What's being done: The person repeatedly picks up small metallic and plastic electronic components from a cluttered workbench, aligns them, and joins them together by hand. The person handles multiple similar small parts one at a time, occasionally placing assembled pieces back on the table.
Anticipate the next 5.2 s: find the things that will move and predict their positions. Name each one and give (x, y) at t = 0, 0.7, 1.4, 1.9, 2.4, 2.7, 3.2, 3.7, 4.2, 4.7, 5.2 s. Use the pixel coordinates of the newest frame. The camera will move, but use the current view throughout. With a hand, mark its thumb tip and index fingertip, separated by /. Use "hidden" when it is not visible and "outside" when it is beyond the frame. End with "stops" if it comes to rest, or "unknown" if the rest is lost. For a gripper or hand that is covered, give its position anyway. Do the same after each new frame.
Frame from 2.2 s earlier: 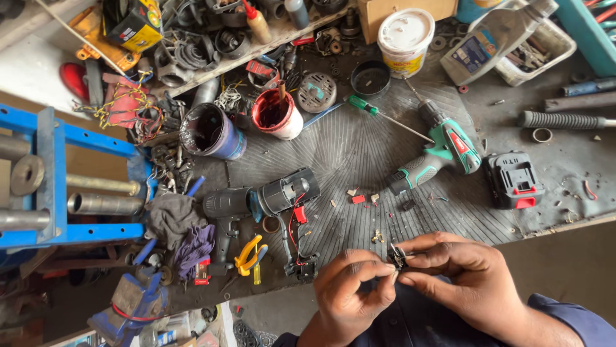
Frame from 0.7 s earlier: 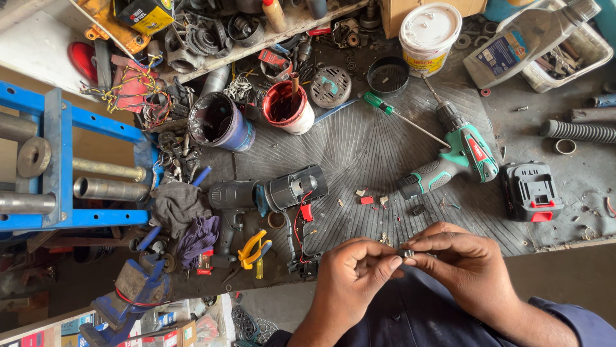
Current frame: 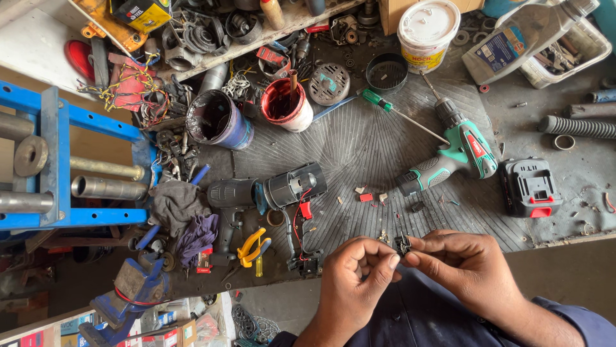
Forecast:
small black plastic switch with metal contacts: (402, 246) (400, 243) (400, 240) (391, 244) (392, 249) (393, 250) (392, 249) (393, 251) (402, 271) (409, 274) (409, 273)
left hand: (396, 257)/(393, 259) (384, 255)/(381, 249) (372, 234)/(369, 220) (393, 251)/(389, 231) (394, 255)/(388, 238) (394, 254)/(390, 238) (393, 255)/(389, 238) (385, 254)/(393, 239) (396, 265)/(396, 254) (403, 280)/(404, 264) (403, 279)/(403, 264)
right hand: (418, 262)/(411, 248) (416, 259)/(405, 234) (420, 244)/(410, 234) (410, 253)/(404, 237) (408, 264)/(404, 244) (407, 265)/(406, 246) (408, 264)/(404, 246) (412, 261)/(404, 240) (413, 283)/(407, 260) (411, 284)/(416, 272) (409, 282)/(415, 271)

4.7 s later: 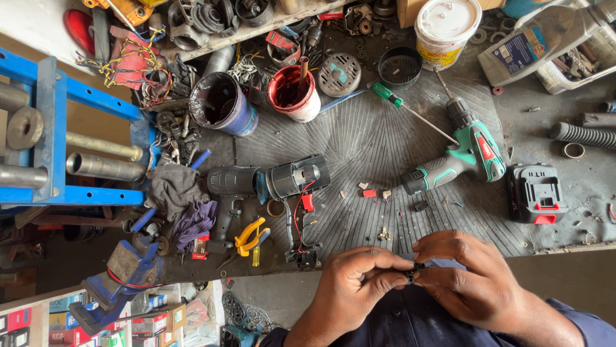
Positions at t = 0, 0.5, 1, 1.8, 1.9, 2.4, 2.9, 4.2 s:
small black plastic switch with metal contacts: (413, 274) (413, 273) (415, 270) (439, 254) (435, 261) (393, 317) (346, 340) outside
left hand: (407, 280)/(408, 264) (407, 278)/(407, 264) (402, 271)/(405, 259) (370, 239)/(367, 237) (373, 240)/(370, 237) (371, 322)/(373, 315) (330, 342)/(337, 335) outside/(321, 341)
right hand: (414, 284)/(421, 273) (412, 282)/(421, 271) (416, 278)/(422, 269) (445, 260)/(443, 255) (439, 267)/(439, 263) outside/(397, 323) outside outside

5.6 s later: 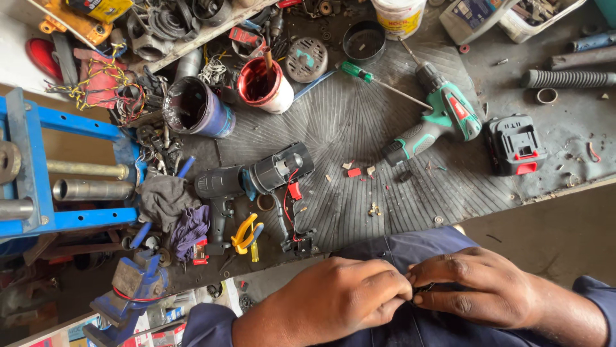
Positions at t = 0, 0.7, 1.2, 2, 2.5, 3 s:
small black plastic switch with metal contacts: (420, 288) (420, 263) (421, 252) (418, 252) (421, 248) (417, 246)
left hand: (400, 306)/(402, 291) (401, 271)/(406, 260) (394, 247)/(402, 240) (404, 249)/(407, 247) stops
right hand: (444, 311)/(421, 294) (451, 283)/(430, 264) (438, 269)/(423, 252) (434, 272)/(420, 252) (436, 266)/(422, 246) (434, 265)/(419, 246)

